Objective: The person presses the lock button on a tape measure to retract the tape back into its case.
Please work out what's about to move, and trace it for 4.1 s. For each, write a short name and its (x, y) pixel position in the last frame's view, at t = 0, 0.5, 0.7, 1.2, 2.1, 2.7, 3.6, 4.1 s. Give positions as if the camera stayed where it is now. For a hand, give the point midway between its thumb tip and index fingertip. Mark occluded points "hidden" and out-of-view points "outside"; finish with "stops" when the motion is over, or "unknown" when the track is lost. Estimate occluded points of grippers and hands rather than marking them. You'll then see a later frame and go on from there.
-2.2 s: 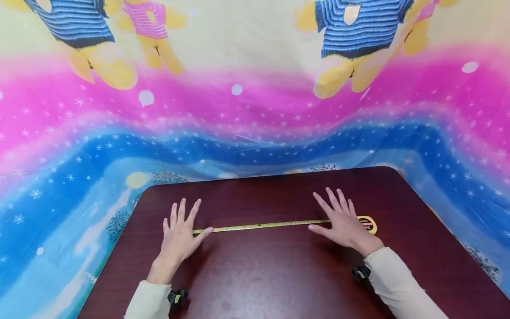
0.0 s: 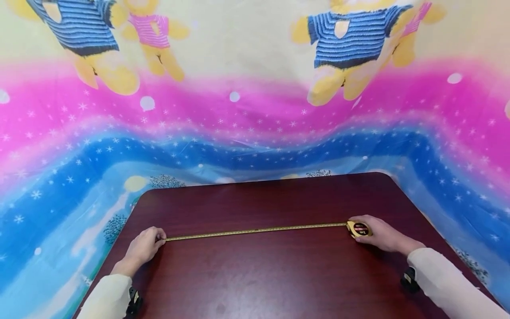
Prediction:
yellow tape measure: (359, 229) (361, 221) (363, 221) (364, 220) (365, 223) (365, 223) (359, 224) (353, 226)
left hand: (165, 243) (162, 239) (162, 238) (160, 234) stops
right hand: (354, 230) (358, 222) (358, 220) (361, 224) (362, 226) (362, 224) (356, 226) (349, 227)

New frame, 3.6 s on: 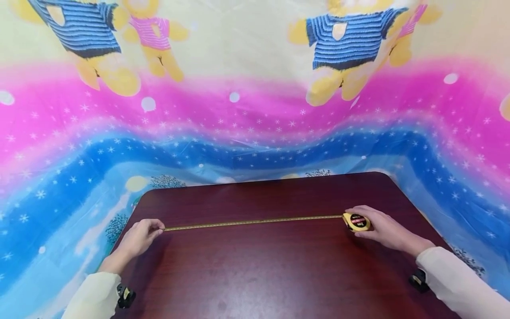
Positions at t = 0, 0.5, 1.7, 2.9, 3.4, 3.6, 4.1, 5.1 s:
yellow tape measure: (357, 222) (351, 223) (341, 220) (331, 219) (327, 219) (326, 219) (322, 218) (318, 220)
left hand: (164, 232) (164, 232) (166, 231) (167, 231) (171, 230) (172, 231) (174, 231) (179, 229)
right hand: (354, 223) (348, 224) (339, 222) (329, 221) (325, 221) (324, 221) (321, 220) (316, 221)

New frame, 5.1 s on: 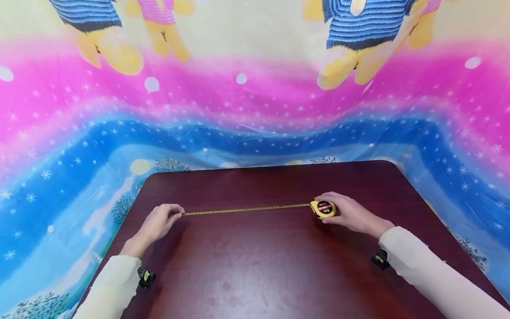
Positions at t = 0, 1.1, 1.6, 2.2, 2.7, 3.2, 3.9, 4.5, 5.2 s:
yellow tape measure: (324, 209) (323, 212) (324, 209) (324, 209) (323, 208) (320, 208) (316, 208) (312, 205) (312, 203)
left hand: (184, 215) (184, 216) (188, 216) (190, 218) (192, 216) (193, 214) (192, 214) (189, 212) (194, 208)
right hand: (322, 210) (322, 212) (324, 211) (323, 210) (322, 211) (319, 210) (315, 210) (310, 207) (312, 206)

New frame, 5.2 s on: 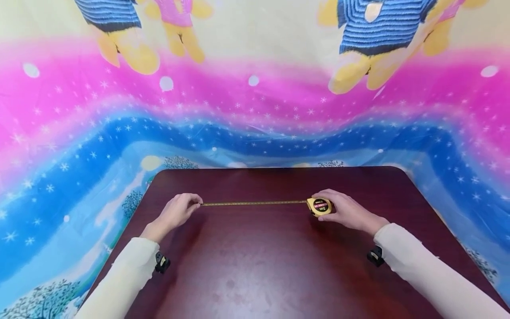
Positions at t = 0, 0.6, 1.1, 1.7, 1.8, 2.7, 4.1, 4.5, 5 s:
yellow tape measure: (320, 206) (318, 206) (318, 206) (317, 207) (315, 208) (313, 210) (311, 210) stops
left hand: (202, 205) (204, 204) (206, 205) (210, 207) (211, 208) (214, 209) (221, 209) (224, 210) (228, 210)
right hand: (319, 208) (317, 207) (316, 207) (315, 209) (314, 210) (312, 211) (310, 213) stops

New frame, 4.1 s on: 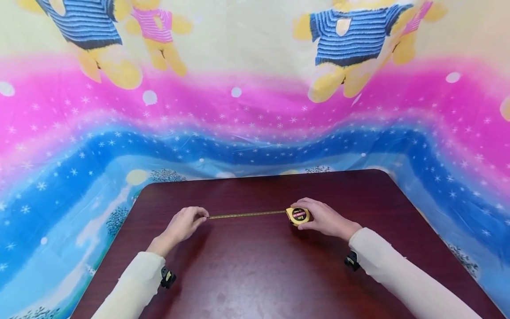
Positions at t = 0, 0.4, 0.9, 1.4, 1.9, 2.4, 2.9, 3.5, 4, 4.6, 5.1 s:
yellow tape measure: (298, 215) (296, 216) (296, 215) (291, 215) (288, 215) (285, 217) (283, 219) (280, 218) (278, 217) (275, 218) (271, 218)
left hand: (209, 219) (213, 220) (216, 220) (216, 218) (218, 218) (219, 220) (221, 223) (226, 220) (228, 219) (231, 218) (234, 218)
right hand: (297, 218) (296, 218) (294, 218) (289, 218) (286, 218) (283, 220) (281, 221) (278, 220) (277, 220) (273, 220) (270, 220)

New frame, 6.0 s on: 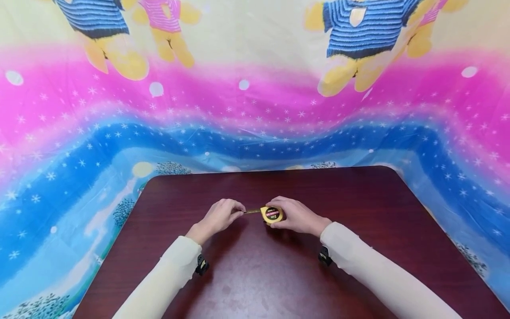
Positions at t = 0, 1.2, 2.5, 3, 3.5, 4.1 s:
yellow tape measure: (272, 214) (263, 217) (266, 217) (273, 215) (280, 212) (286, 210)
right hand: (270, 216) (261, 219) (264, 219) (270, 217) (277, 213) (283, 212)

